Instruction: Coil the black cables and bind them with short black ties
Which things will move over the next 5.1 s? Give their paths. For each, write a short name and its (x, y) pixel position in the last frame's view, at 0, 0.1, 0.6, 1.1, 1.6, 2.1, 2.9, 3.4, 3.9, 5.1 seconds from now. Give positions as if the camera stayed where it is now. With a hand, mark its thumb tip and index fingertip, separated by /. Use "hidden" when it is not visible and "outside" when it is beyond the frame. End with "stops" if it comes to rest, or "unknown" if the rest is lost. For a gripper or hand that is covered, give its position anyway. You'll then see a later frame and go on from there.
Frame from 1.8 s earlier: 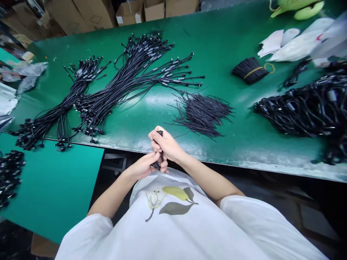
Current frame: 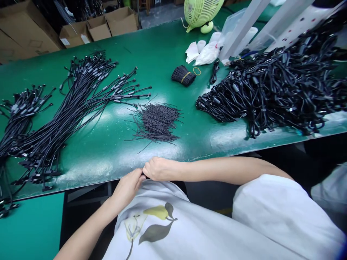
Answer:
black cable: (143, 174) (143, 173) (138, 159) (130, 157) (129, 155) (133, 150) (135, 160) (125, 149) (125, 156) (152, 148)
short black tie: hidden hidden hidden (177, 108) (164, 123) hidden hidden (126, 150) (125, 156) hidden
left hand: (144, 176)/(142, 182) (144, 174)/(143, 180) (136, 165)/(140, 168) (131, 161)/(136, 163) (128, 161)/(133, 151) (134, 159)/(136, 152) (136, 170)/(138, 160) unknown
right hand: (147, 171)/(150, 171) (145, 170)/(149, 170) (176, 108)/(176, 109) (180, 110)/(177, 111) (164, 125)/(163, 126) (136, 166)/(131, 165) (135, 169)/(137, 166) (126, 155)/(129, 160) (127, 157)/(127, 157) (152, 139)/(148, 133)

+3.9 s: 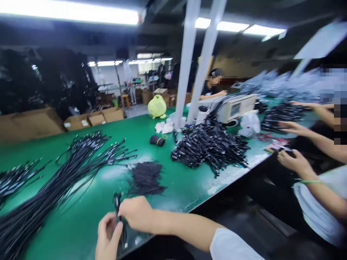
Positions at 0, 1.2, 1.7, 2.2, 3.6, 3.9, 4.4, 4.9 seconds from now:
black cable: (119, 217) (145, 201) hidden hidden hidden hidden hidden hidden
black cable: hidden hidden hidden hidden outside (36, 217) (88, 232) (80, 247)
left hand: (117, 217)/(115, 212) (132, 215)/(139, 216) (97, 230)/(102, 224) (26, 206)/(23, 205) outside outside outside/(70, 259) (61, 240)/(75, 233)
right hand: (121, 219)/(121, 219) (144, 191)/(140, 187) unknown

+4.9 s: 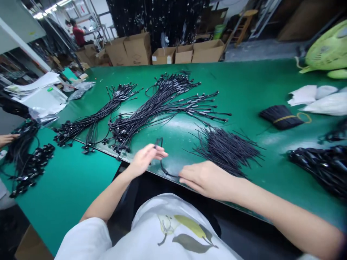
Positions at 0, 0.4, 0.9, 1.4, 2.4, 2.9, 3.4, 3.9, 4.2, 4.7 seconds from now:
black cable: (162, 160) (163, 136) (159, 128) (153, 134) (172, 160) (172, 170) (184, 177) (192, 164) (190, 185) (197, 193)
left hand: (153, 148)/(160, 150) (147, 136)/(153, 138) (142, 137)/(149, 137) (137, 138)/(144, 134) (165, 160)/(167, 172) (178, 179)/(181, 179) (184, 180)/(184, 187) (189, 174)/(183, 186) (194, 182)/(189, 191) (206, 187)/(199, 196)
right hand: (183, 174)/(185, 176) (192, 156)/(191, 158) (215, 150)/(210, 148) (193, 164)/(195, 164) (180, 151)/(176, 161) (178, 157)/(170, 164) (192, 147)/(178, 158) (194, 178)/(183, 169) (191, 187)/(189, 179) (204, 184)/(205, 183)

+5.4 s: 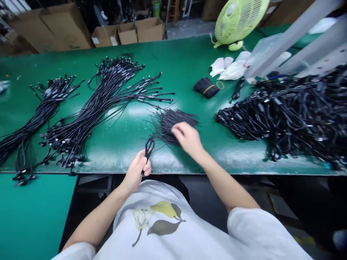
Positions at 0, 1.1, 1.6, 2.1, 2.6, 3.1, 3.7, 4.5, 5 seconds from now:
black cable: (148, 150) (139, 158) (132, 148) (136, 159) (135, 155) (138, 156) (139, 166) (154, 157) (178, 135)
short black tie: (171, 130) hidden (135, 149) (135, 158) (136, 156) (138, 155) (139, 166) (154, 158) hidden
left hand: (148, 156)/(151, 153) (141, 169)/(142, 166) (127, 159)/(138, 164) (133, 162)/(133, 154) (132, 156)/(131, 145) (139, 154)/(144, 152) (141, 161)/(144, 168) (154, 166)/(154, 173) (153, 165)/(155, 159)
right hand: (174, 129)/(173, 131) (140, 165)/(144, 166) (135, 150)/(139, 156) (137, 156)/(140, 160) (135, 155)/(140, 162) (142, 153)/(140, 149) (141, 171)/(140, 149) (157, 149)/(156, 136) (176, 137)/(173, 140)

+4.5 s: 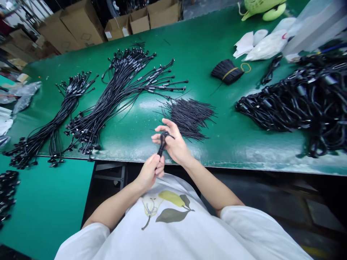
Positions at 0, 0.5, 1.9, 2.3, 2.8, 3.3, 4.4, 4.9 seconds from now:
black cable: (162, 147) (189, 126) hidden hidden hidden hidden hidden hidden
black cable: hidden hidden (121, 121) (95, 102) (115, 110) (135, 145) (106, 137) (125, 146)
left hand: (162, 155)/(162, 163) (162, 155)/(165, 150) (105, 147)/(110, 147) (87, 144)/(94, 146) (75, 141)/(82, 144) (124, 156)/(132, 159) (90, 144)/(96, 139) (116, 148)/(123, 158)
right hand: (165, 138)/(164, 126) (187, 127)/(183, 131) (133, 104)/(135, 105) (104, 70)/(112, 77) (150, 86)/(155, 86) (141, 133)/(148, 126) (159, 139)/(164, 142) (129, 139)/(133, 140)

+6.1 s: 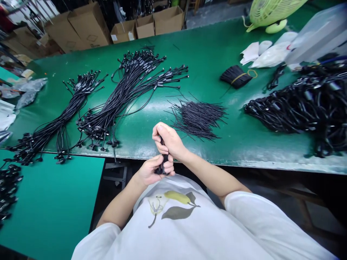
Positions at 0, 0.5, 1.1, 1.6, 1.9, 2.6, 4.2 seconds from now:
black cable: (164, 155) (176, 151) (149, 130) (146, 130) (149, 132) (169, 164) hidden
left hand: (165, 155)/(169, 160) (179, 152)/(182, 156) (151, 130)/(156, 134) (148, 131)/(153, 132) (149, 131)/(155, 133) (173, 165)/(169, 171) (167, 147)/(172, 147)
right hand: (157, 125)/(155, 133) (169, 120)/(166, 130) (158, 149)/(154, 149) (154, 148)/(154, 145) (156, 143)/(155, 143) (175, 166)/(174, 164) (172, 151)/(163, 153)

